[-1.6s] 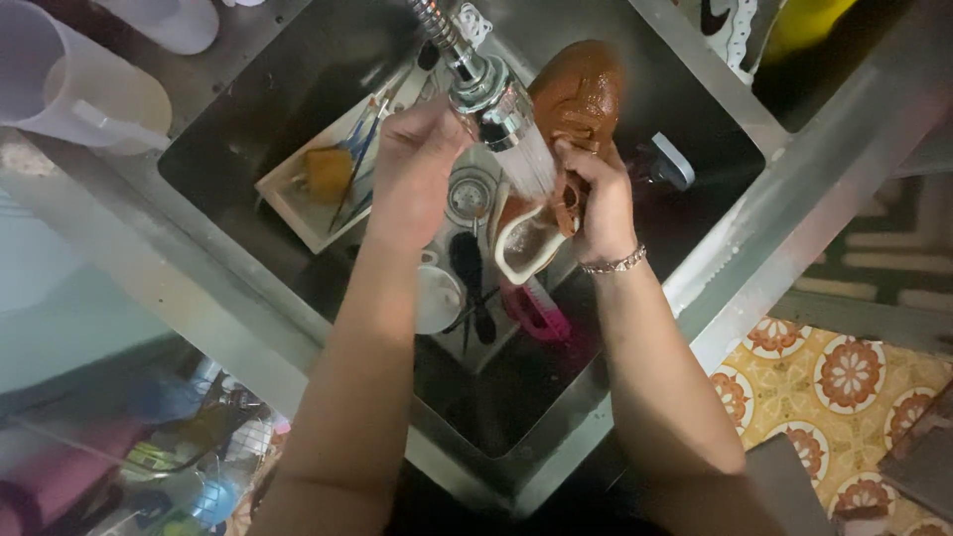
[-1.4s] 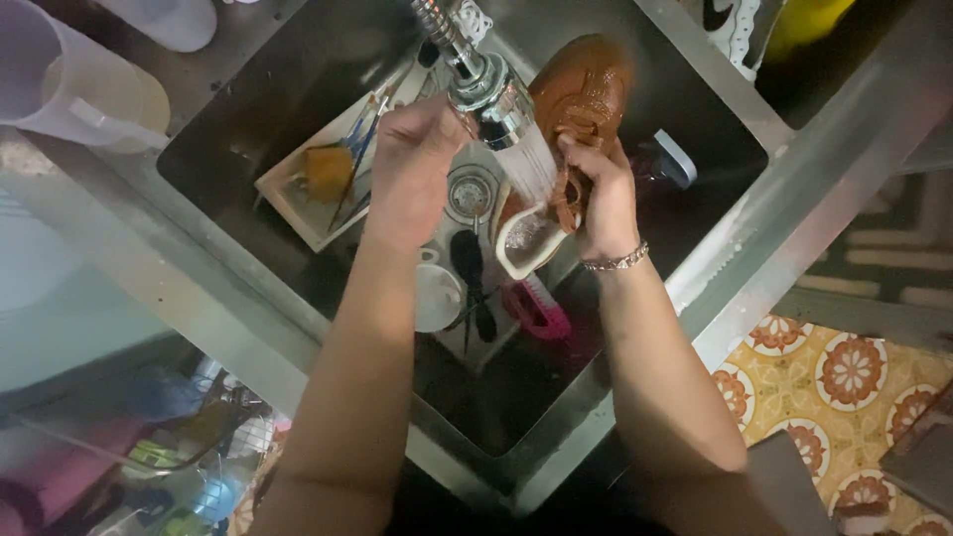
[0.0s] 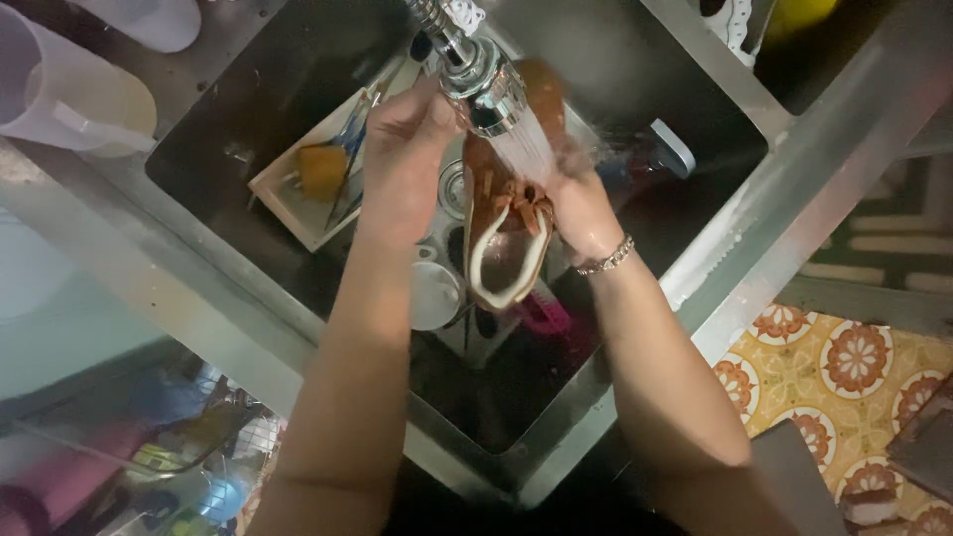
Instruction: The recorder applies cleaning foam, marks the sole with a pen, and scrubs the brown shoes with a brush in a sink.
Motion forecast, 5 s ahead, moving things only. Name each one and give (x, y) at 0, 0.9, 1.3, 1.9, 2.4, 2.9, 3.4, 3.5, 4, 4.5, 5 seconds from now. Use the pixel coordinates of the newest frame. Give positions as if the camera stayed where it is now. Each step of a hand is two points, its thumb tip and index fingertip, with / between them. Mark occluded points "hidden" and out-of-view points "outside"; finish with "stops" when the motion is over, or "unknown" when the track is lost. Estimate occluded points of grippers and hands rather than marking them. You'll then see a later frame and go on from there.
brown sneaker with cream collar: (511, 186) (525, 212) (516, 232) (554, 154) (592, 122) (622, 113) (642, 105) (641, 109) (565, 203) (587, 146) (574, 116)
chrome flexible faucet sprayer: (481, 85) (503, 75) (514, 81) (538, 83) (564, 89) (561, 90) (477, 115) (529, 110) stops
left hand: (443, 108)/(475, 77) (457, 112)/(485, 102) (459, 111)/(482, 78) (451, 115)/(477, 80) (448, 124)/(462, 85) (452, 126)/(470, 96) (430, 119)/(439, 90) (447, 140)/(444, 89) (511, 134)/(513, 125) (589, 224)/(574, 159) (575, 199)/(556, 121)
right hand: (527, 168)/(524, 148) (534, 190)/(526, 180) (518, 202)/(507, 189) (557, 141)/(563, 128) (600, 104)/(616, 98) (629, 99)/(647, 90) (640, 113)/(691, 90) (639, 117)/(699, 94) (599, 193)/(613, 168) (693, 94)/(603, 74) (663, 141)/(612, 115)

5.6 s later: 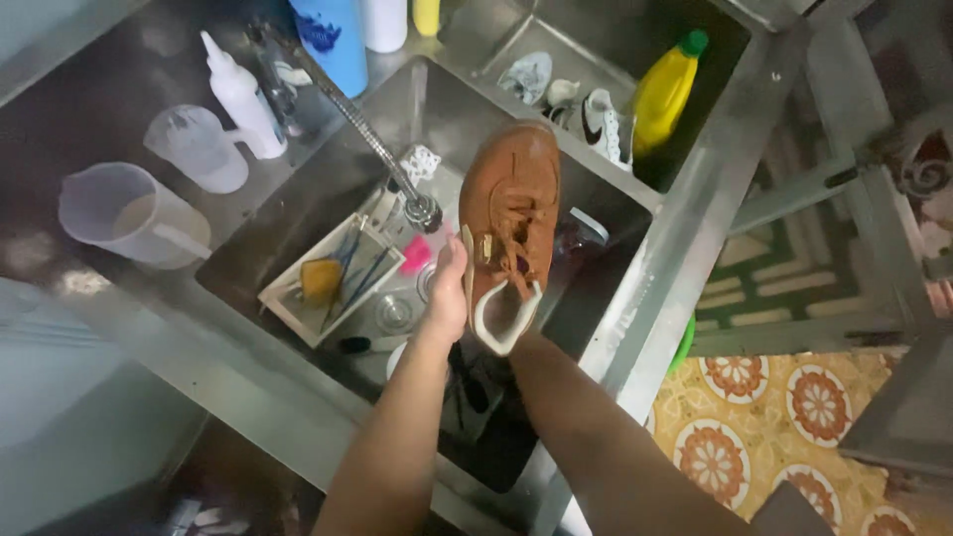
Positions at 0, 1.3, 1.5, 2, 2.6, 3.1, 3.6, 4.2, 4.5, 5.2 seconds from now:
brown sneaker with cream collar: (509, 231) (462, 222) (461, 221) (463, 228) (489, 241) (503, 262) (494, 271) (481, 294) (427, 388) (369, 523)
second brown sneaker: hidden (573, 203) (576, 197) (523, 297) (470, 335) stops
metal faucet handle: (292, 74) (292, 74) (292, 74) (292, 74) (292, 74) (292, 74) (273, 94) hidden hidden hidden
left hand: (455, 243)/(481, 224) (412, 236)/(440, 216) (412, 237)/(435, 212) (407, 243)/(422, 233) (434, 249)/(443, 241) (397, 266)/(388, 274) (283, 138)/(276, 125) (378, 333)/(372, 311) (417, 450)/(385, 392) outside
right hand: (546, 260)/(521, 239) (522, 248)/(597, 221) (522, 241)/(601, 218) (468, 272)/(514, 238) (528, 205)/(496, 202) (514, 234)/(504, 223) (504, 247)/(491, 228) (509, 251)/(480, 251) (456, 349)/(423, 346) (407, 439)/(404, 408)

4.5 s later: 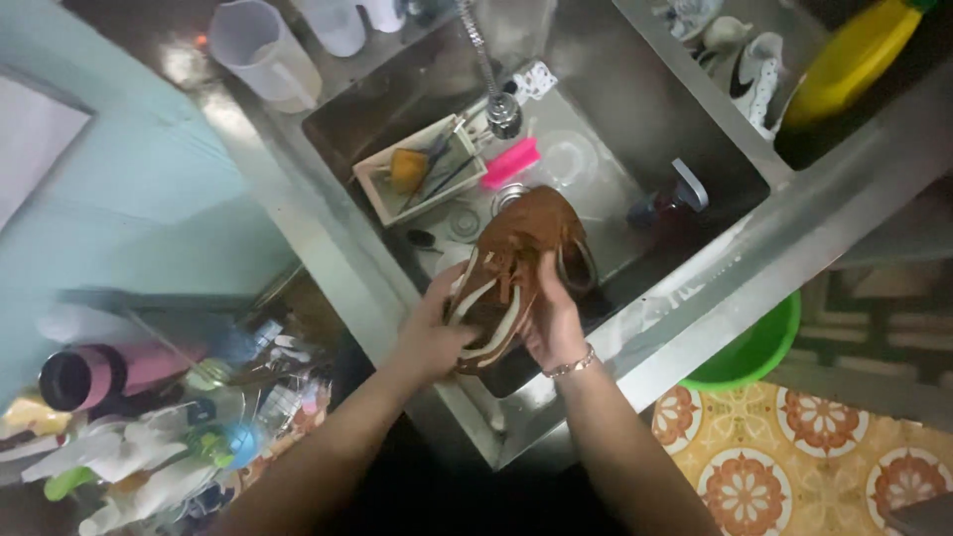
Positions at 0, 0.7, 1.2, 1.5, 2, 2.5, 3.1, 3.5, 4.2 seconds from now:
brown sneaker with cream collar: (509, 275) (424, 361) (420, 355) (418, 356) (482, 401) (498, 407) (547, 402) stops
white scrub brush with orange handle: hidden hidden (482, 253) (534, 271) (587, 331) (588, 336) (604, 440) (618, 438) (601, 447)
left hand: (483, 323)/(470, 264) (341, 383)/(354, 354) (396, 397)/(387, 390) (402, 400)/(393, 405) (444, 407)/(453, 433) (492, 418)/(527, 395) (507, 405)/(545, 385) (501, 403)/(540, 386) (497, 398)/(537, 382)
right hand: (549, 250)/(517, 240) (469, 325)/(475, 298) (494, 259)/(503, 253) (535, 299)/(539, 281) (576, 364)/(588, 346) (582, 362)/(597, 352) (598, 448)/(612, 422) (604, 437)/(621, 422) (598, 443)/(615, 435)

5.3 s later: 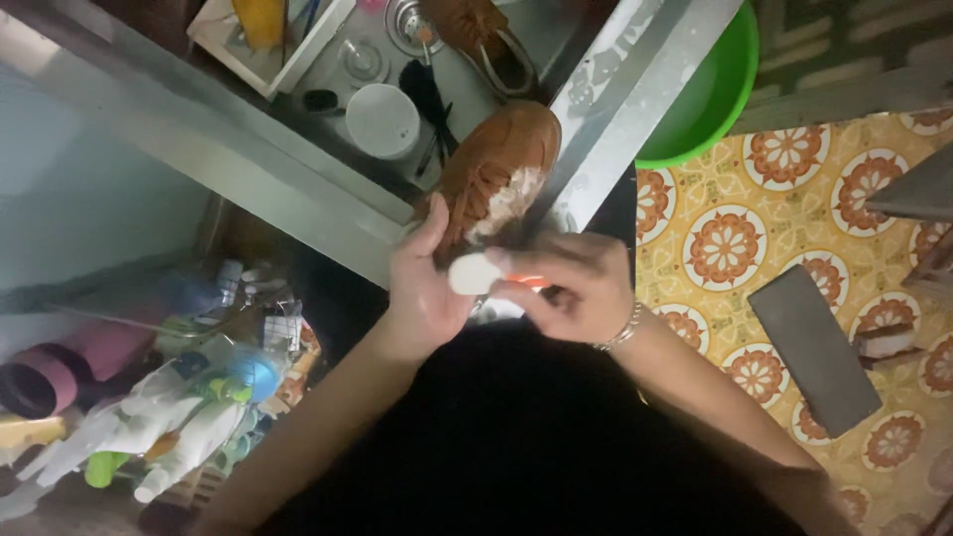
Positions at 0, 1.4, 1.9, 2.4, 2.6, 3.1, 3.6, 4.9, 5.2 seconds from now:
brown sneaker with cream collar: (488, 182) (485, 189) (360, 122) (351, 106) (356, 103) (446, 175) (470, 205) (484, 193) (483, 195)
white scrub brush with orange handle: (500, 277) (550, 187) hidden hidden hidden (541, 106) (559, 146) (584, 144) (592, 144)
left hand: (434, 196)/(481, 175) (438, 201)/(479, 180) (307, 140)/(356, 105) (292, 128)/(331, 92) (288, 131)/(336, 93) (394, 161)/(440, 133) (432, 175)/(488, 150) (441, 180)/(481, 164) (440, 184)/(483, 188)
right hand: (507, 276)/(517, 257) (550, 200)/(565, 183) (400, 144)/(404, 128) (386, 127)/(384, 110) (424, 127)/(418, 109) (539, 116)/(542, 82) (556, 157)/(568, 137) (576, 162)/(587, 146) (578, 165)/(583, 152)

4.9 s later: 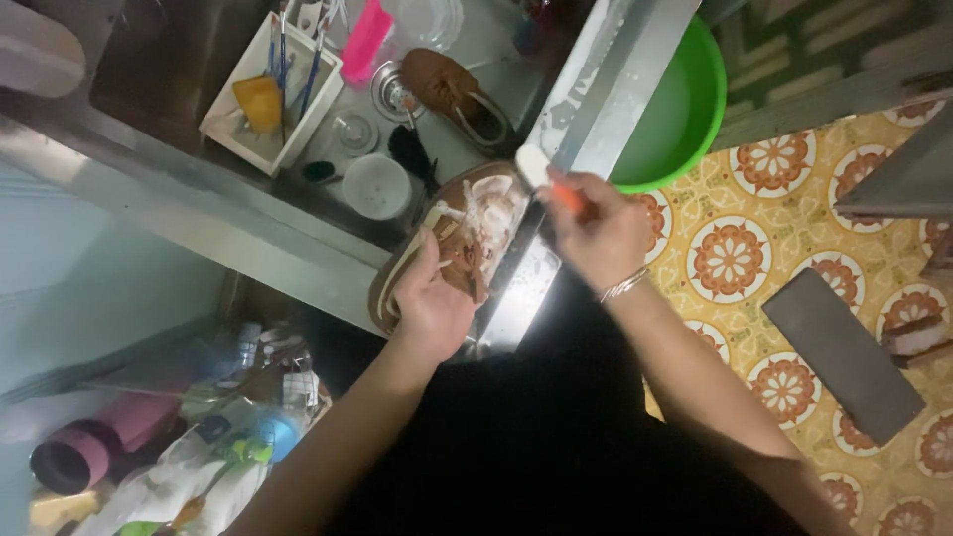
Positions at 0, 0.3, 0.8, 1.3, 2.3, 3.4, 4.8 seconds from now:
white scrub brush with orange handle: (552, 183) (558, 183) (500, 234) (542, 181) (556, 187) (505, 242) (499, 254)
left hand: (423, 232)/(460, 213) (425, 234)/(466, 233) (430, 238)/(465, 222) (445, 252)/(486, 243) (431, 224)/(488, 220) (419, 208)/(467, 210) (384, 227)/(481, 224)
right hand: (547, 200)/(556, 184) (547, 204)/(551, 190) (516, 237)/(523, 217) (536, 198)/(550, 183) (548, 196)/(559, 181) (525, 240)/(534, 225) (493, 267)/(500, 242)

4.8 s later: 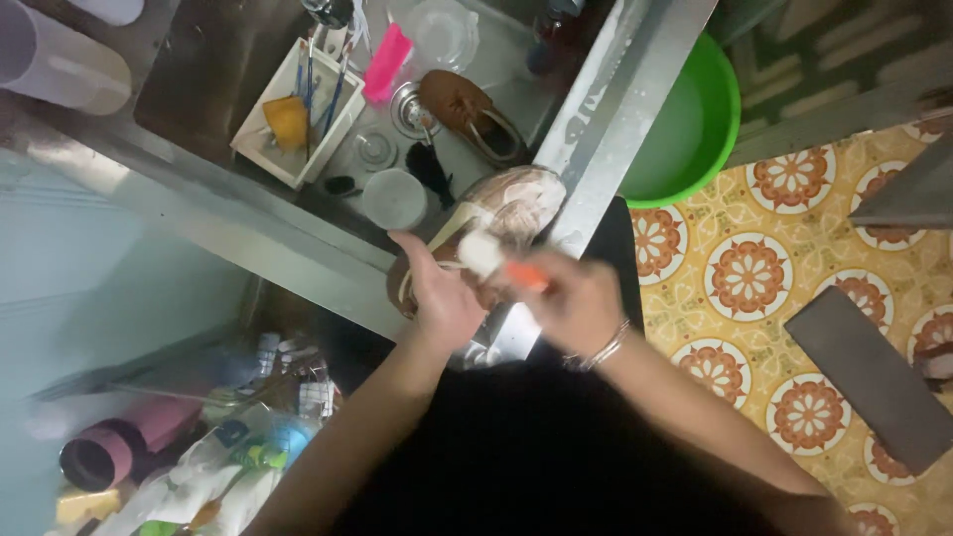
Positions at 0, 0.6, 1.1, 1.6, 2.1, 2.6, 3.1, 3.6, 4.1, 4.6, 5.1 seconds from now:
brown sneaker with cream collar: (476, 235) (478, 236) (478, 240) (482, 227) (483, 228) (473, 209) (487, 225) (487, 228) (497, 236) stops
white scrub brush with orange handle: (506, 265) (488, 279) (558, 220) (512, 257) (555, 231) (494, 266) (552, 214) (531, 231) (557, 226) (567, 196) (551, 251)
left hand: (396, 237)/(490, 235) (401, 241)/(487, 252) (406, 237)/(492, 226) (415, 222)/(488, 218) (366, 224)/(480, 203) (371, 210)/(467, 188) (403, 200)/(492, 191) (412, 177)/(496, 190) (418, 178)/(512, 192) stops
right hand: (500, 277)/(507, 252) (510, 280)/(506, 260) (538, 254)/(544, 235) (523, 263)/(532, 241) (537, 258)/(549, 247) (506, 265)/(511, 248) (542, 241)/(546, 221) (545, 225)/(551, 215) (545, 252)/(557, 224) (563, 206)/(577, 196) (543, 261)/(551, 238)

